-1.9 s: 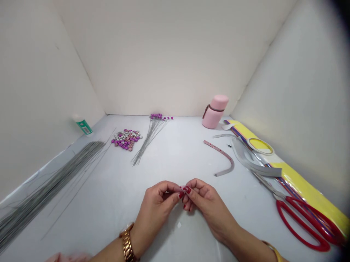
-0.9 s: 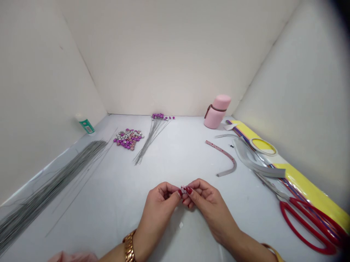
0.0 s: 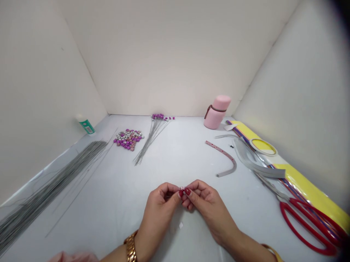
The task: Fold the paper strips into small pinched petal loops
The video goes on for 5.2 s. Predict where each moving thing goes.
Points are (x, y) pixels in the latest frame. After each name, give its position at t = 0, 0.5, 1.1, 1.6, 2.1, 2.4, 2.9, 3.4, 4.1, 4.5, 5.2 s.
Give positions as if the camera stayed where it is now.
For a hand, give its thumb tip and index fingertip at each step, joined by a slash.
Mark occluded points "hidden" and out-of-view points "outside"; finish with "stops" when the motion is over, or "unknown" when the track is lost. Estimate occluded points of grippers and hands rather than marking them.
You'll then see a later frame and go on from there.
left hand: (184, 191)/(184, 195) (184, 187)/(185, 186) (186, 191)/(187, 186) (186, 189)/(188, 189) (185, 192)/(185, 185) (186, 191)/(182, 185) (187, 191)/(190, 189) (187, 191)/(189, 193) (189, 194)/(189, 193) (186, 194)/(184, 195) (184, 189)/(185, 186)
right hand: (186, 189)/(186, 194) (186, 189)/(185, 191) (187, 192)/(185, 192) (188, 190)/(185, 190) (187, 190)/(183, 188) (186, 194)/(181, 193) (186, 190)/(185, 180) (185, 191)/(185, 198) (187, 189)/(189, 198) (187, 190)/(189, 199) (185, 196)/(181, 199)

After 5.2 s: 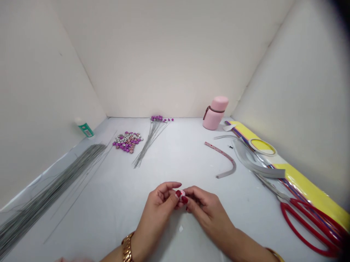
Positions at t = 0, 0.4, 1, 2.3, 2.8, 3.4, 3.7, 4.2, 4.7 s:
left hand: (183, 191)/(185, 189) (188, 193)/(191, 192) (184, 196)/(188, 190) (180, 192)/(186, 188) (180, 199)/(188, 193) (184, 202)/(187, 204) (182, 200)/(184, 196) (180, 199)/(180, 208) (183, 198)/(190, 210)
right hand: (184, 199)/(180, 202) (186, 193)/(183, 202) (187, 198)/(178, 201) (187, 198)/(180, 198) (189, 199)/(180, 193) (191, 201)/(181, 198) (192, 199)/(182, 193) stops

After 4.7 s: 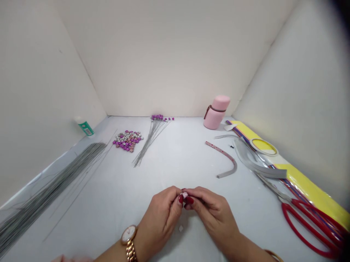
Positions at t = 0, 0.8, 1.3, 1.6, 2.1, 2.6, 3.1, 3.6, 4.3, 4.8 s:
left hand: (183, 198)/(190, 210) (184, 199)/(188, 195) (181, 202)/(186, 201) (181, 199)/(185, 200) (183, 198)/(190, 193) (182, 198)/(188, 195) (182, 196)/(189, 198) (182, 194)/(188, 193) (181, 197)/(189, 197) (183, 193)/(188, 192)
right hand: (189, 199)/(181, 193) (188, 195)/(183, 191) (192, 201)/(184, 198) (191, 197)/(182, 193) (189, 193)/(183, 189) (188, 196)/(181, 191) (190, 198)/(181, 193) (190, 193)/(181, 189) (189, 197)/(181, 192) (192, 193)/(183, 184)

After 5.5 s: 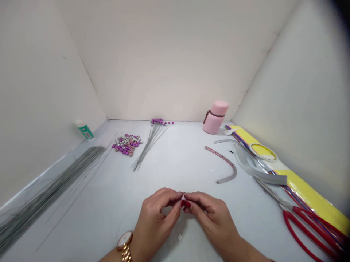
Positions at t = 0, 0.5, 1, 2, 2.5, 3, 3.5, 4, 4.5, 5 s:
left hand: (180, 203)/(187, 200) (179, 205)/(185, 207) (179, 202)/(186, 198) (181, 201)/(189, 200) (181, 204)/(186, 202) (178, 205)/(183, 210) (180, 203)/(186, 200) (180, 204)/(188, 199) (180, 204)/(186, 203) (180, 204)/(185, 207)
right hand: (189, 203)/(181, 199) (189, 208)/(181, 205) (190, 201)/(182, 197) (192, 201)/(184, 192) (192, 203)/(184, 198) (191, 206)/(182, 205) (191, 202)/(180, 196) (191, 202)/(182, 198) (191, 203)/(181, 200) (190, 204)/(180, 197)

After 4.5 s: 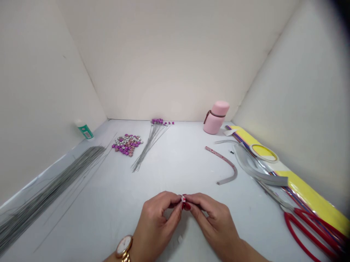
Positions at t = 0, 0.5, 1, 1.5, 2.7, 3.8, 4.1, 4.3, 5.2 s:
small pink folded paper star: (183, 199) (182, 200) (183, 199) (183, 198) (108, 154) stops
stack of pink patterned paper strips: (231, 163) (231, 163) (231, 163) (231, 163) (231, 163) (177, 196) (180, 202) (185, 202) (217, 168)
left hand: (181, 205)/(186, 204) (180, 205)/(185, 208) (181, 205)/(186, 200) (183, 200)/(186, 204) (159, 184)/(164, 184) (178, 198)/(174, 205) (179, 196)/(175, 211) (180, 193)/(177, 204) (161, 178)/(162, 185)
right hand: (191, 205)/(181, 201) (191, 205)/(180, 198) (190, 202)/(181, 200) (189, 201)/(181, 202) (210, 178)/(204, 175) unknown

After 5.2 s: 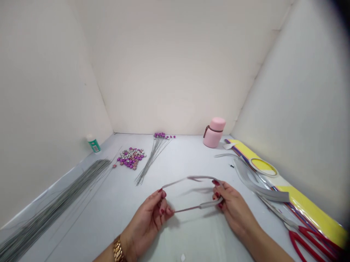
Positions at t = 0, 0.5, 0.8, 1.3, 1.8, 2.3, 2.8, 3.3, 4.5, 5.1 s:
stack of pink patterned paper strips: (218, 182) (226, 176) (237, 177) (233, 181) stops
single pink patterned paper strip: (170, 184) (158, 189) (138, 183) (171, 206) (183, 208) (187, 211) (190, 224) (190, 228) (184, 209) (180, 219)
left hand: (164, 192)/(166, 199) (160, 190)/(159, 197) (143, 182)/(142, 183) (175, 203)/(178, 218) (177, 214)/(182, 205) (177, 216)/(188, 213) (187, 221)/(190, 229) (187, 213)/(187, 228) (174, 199)/(172, 207) (176, 204)/(175, 212)
right hand: (213, 186)/(214, 186) (222, 180)/(218, 177) (233, 181)/(228, 179) (196, 214)/(193, 192) (202, 203)/(194, 197) (191, 209)/(188, 214) (188, 213)/(191, 210) (187, 213)/(188, 217) (199, 208)/(195, 212) (182, 219)/(189, 231)

